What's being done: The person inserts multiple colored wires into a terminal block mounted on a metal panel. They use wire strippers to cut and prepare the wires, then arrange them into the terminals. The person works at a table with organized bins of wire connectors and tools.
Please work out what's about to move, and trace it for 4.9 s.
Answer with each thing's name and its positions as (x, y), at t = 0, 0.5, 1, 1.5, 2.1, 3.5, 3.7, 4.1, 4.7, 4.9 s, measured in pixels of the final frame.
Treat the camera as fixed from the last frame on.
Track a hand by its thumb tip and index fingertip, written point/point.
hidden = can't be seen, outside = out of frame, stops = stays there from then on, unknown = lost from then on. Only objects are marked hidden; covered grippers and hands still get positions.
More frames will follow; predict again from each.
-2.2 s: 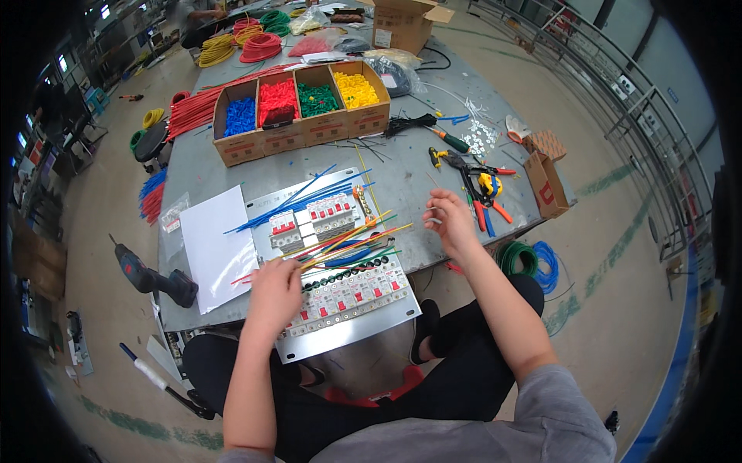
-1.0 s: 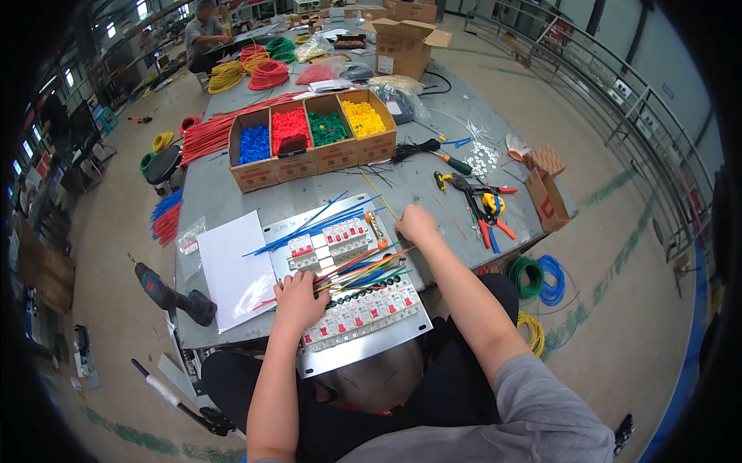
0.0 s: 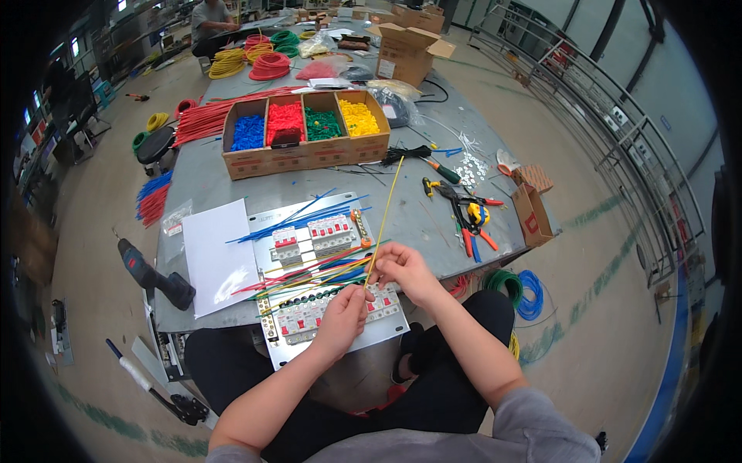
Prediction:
long yellow wire: (385, 220) (410, 234) (413, 240) (416, 249) (418, 250) (402, 240) (400, 233) (414, 234) (428, 236) (423, 241)
left hand: (363, 291)/(373, 301) (360, 300)/(364, 315) (361, 303)/(358, 312) (358, 308)/(355, 314) (356, 310)/(355, 308) (356, 308)/(349, 324) (359, 309)/(350, 322) (351, 304)/(347, 328) stops
right hand: (378, 260)/(372, 258) (409, 231)/(391, 242) (415, 229)/(409, 218) (437, 217)/(438, 202) (450, 215)/(447, 203) (378, 267)/(374, 257) (370, 279)/(367, 262) (372, 281)/(378, 267) (377, 278)/(383, 267) (384, 274)/(385, 263)

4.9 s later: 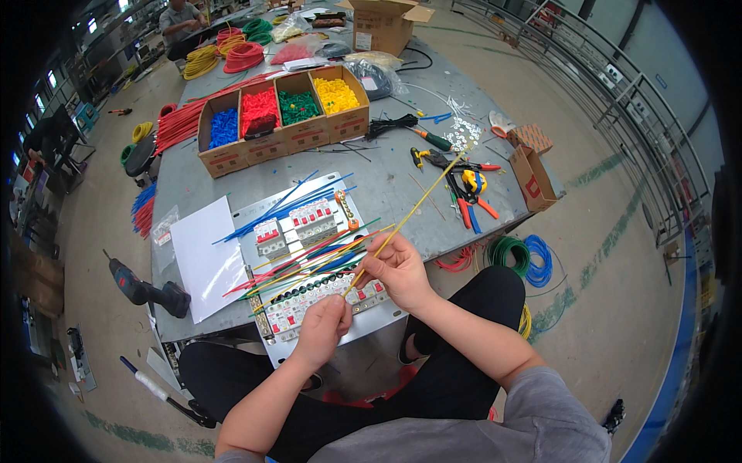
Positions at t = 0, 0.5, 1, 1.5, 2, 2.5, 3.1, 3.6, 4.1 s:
long yellow wire: (402, 222) (402, 221) (417, 219) (399, 230) (322, 253) (321, 256) (330, 247) (327, 257) (320, 261)
left hand: (337, 295)/(341, 324) (341, 298)/(341, 317) (344, 295)/(341, 313) (331, 293)/(321, 311) (261, 291)/(258, 284) (276, 299)/(269, 278) (279, 287)/(277, 276) stops
right hand: (368, 260)/(369, 248) (372, 254)/(359, 261) (374, 258)/(362, 262) (384, 241)/(359, 258) (405, 213)/(399, 211) (391, 240)/(385, 225) (390, 225)/(386, 217) (382, 243)/(380, 235) (358, 258)/(356, 250)

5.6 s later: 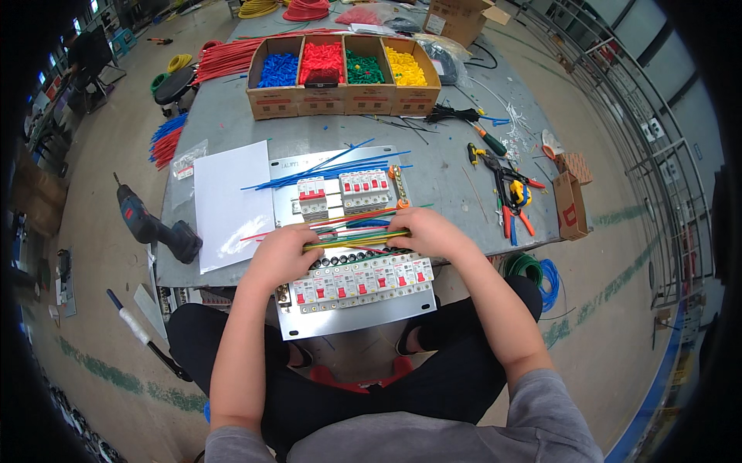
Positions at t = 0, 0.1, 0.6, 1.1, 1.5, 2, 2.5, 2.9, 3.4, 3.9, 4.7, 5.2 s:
bunch of yellow wires: (354, 241) (353, 241) (353, 239) (354, 234) (353, 233) (355, 240) (310, 149) (281, 144) (300, 193) (299, 201) (305, 216) (308, 216)
left hand: (320, 254)/(313, 248) (318, 255)/(312, 250) (320, 253)/(318, 244) (321, 249)/(320, 247) (319, 247)/(315, 248) (335, 250)/(332, 244) (273, 210)/(281, 214) (256, 198)/(263, 205) (288, 221)/(280, 221) (283, 238)/(276, 234) (284, 252)/(282, 240) (297, 249)/(290, 229)
right hand: (393, 244)/(395, 235) (391, 243)/(393, 234) (393, 232)/(397, 231) (390, 233)/(394, 223) (389, 229)/(393, 225) (386, 233)/(388, 226) (405, 206)/(405, 204) (390, 213)/(394, 208) (383, 213)/(393, 210) (391, 229)/(390, 220) (370, 236)/(367, 216) (356, 251)/(358, 219)

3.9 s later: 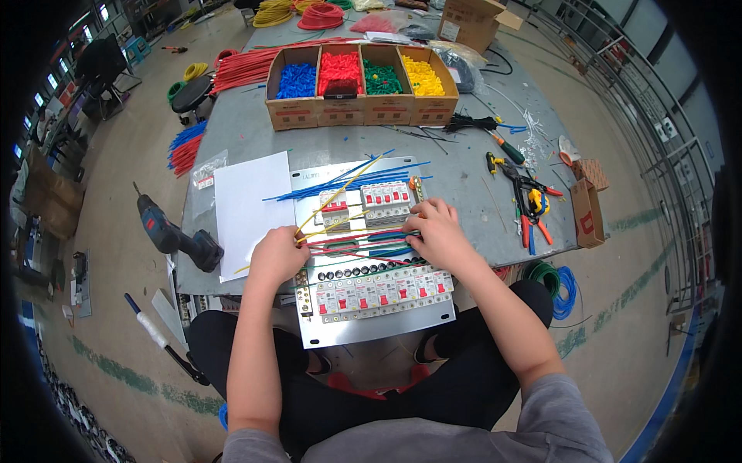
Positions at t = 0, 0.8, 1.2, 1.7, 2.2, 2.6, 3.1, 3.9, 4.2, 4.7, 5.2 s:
bunch of yellow wires: (321, 212) (328, 228) (331, 227) (320, 227) (286, 188) (278, 186) (279, 188) (281, 194) (283, 194) (298, 194) (293, 172)
bunch of red and green wires: (366, 243) (365, 242) (363, 243) (363, 247) (351, 249) (353, 258) (355, 256) (361, 258) (358, 272) (367, 269) (367, 269)
left hand: (305, 248)/(298, 244) (306, 262)/(304, 250) (319, 259)/(312, 239) (312, 248)/(302, 252) (281, 222)/(282, 236) (275, 220)/(277, 235) (274, 222)/(277, 236) (276, 227)/(277, 240) (278, 227)/(278, 239) (286, 227)/(280, 240) (278, 219)/(289, 225)
right hand: (412, 240)/(411, 231) (391, 247)/(388, 227) (378, 262)/(380, 230) (370, 259)/(370, 241) (357, 253)/(358, 245) (361, 256)/(365, 251) (364, 257)/(367, 250) (372, 266)/(373, 257) (365, 271)/(364, 265) (379, 232)/(378, 229) (368, 235)/(374, 233)

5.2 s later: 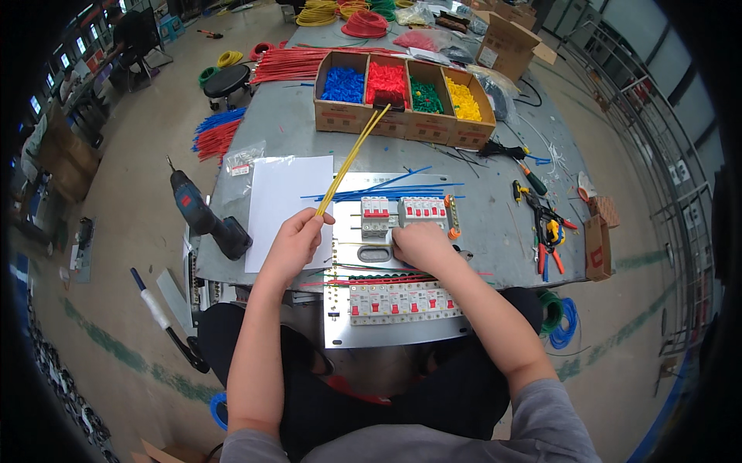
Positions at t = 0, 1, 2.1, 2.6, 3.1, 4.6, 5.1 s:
bunch of yellow wires: (343, 174) (385, 225) (357, 204) (372, 225) (375, 229) (291, 331) (246, 333)
left hand: (321, 217)/(331, 225) (401, 235)/(414, 236) (403, 224)/(411, 220) (386, 215)/(400, 217) (391, 233)/(395, 224) (416, 349)/(409, 344) (282, 364)/(271, 362)
right hand: (400, 245)/(406, 243) (408, 251)/(407, 251) (432, 260)/(418, 273) (457, 293)/(451, 302) (463, 294)/(458, 304) (472, 305)/(464, 305) (541, 271)/(555, 254)

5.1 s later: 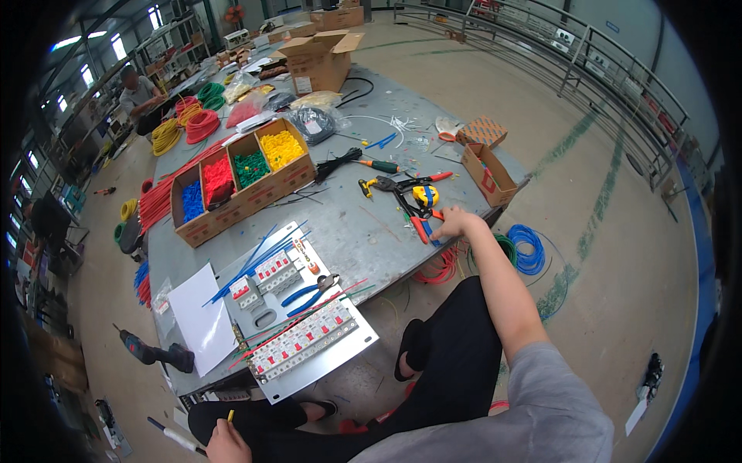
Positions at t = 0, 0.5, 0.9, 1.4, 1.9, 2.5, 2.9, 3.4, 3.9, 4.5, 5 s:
bunch of yellow wires: (230, 419) (248, 403) (248, 414) (242, 223) (292, 297) (292, 300) stops
wire strippers with red and blue handles: (416, 216) (419, 216) (415, 222) (383, 216) (398, 209) (378, 221) (373, 218) (302, 222) (307, 263) (278, 289) (277, 308)
left hand: (233, 425)/(231, 427) (247, 416)/(249, 406) (236, 434)/(239, 422) (220, 262)/(230, 252) (342, 272)/(338, 273) (335, 269)/(336, 257) (378, 360)/(387, 334) (259, 353)/(255, 339) (273, 332)/(265, 319) (260, 325)/(250, 316) (268, 323)/(255, 314)
right hand: (434, 237)/(444, 211) (432, 235)/(444, 219) (426, 221)/(411, 222) (406, 226)/(366, 218) (408, 215)/(381, 207) (372, 222)/(364, 222) (367, 225)/(360, 215) (299, 227)/(304, 233) (310, 270)/(304, 254) (292, 281)/(277, 254) (297, 301)/(281, 270)

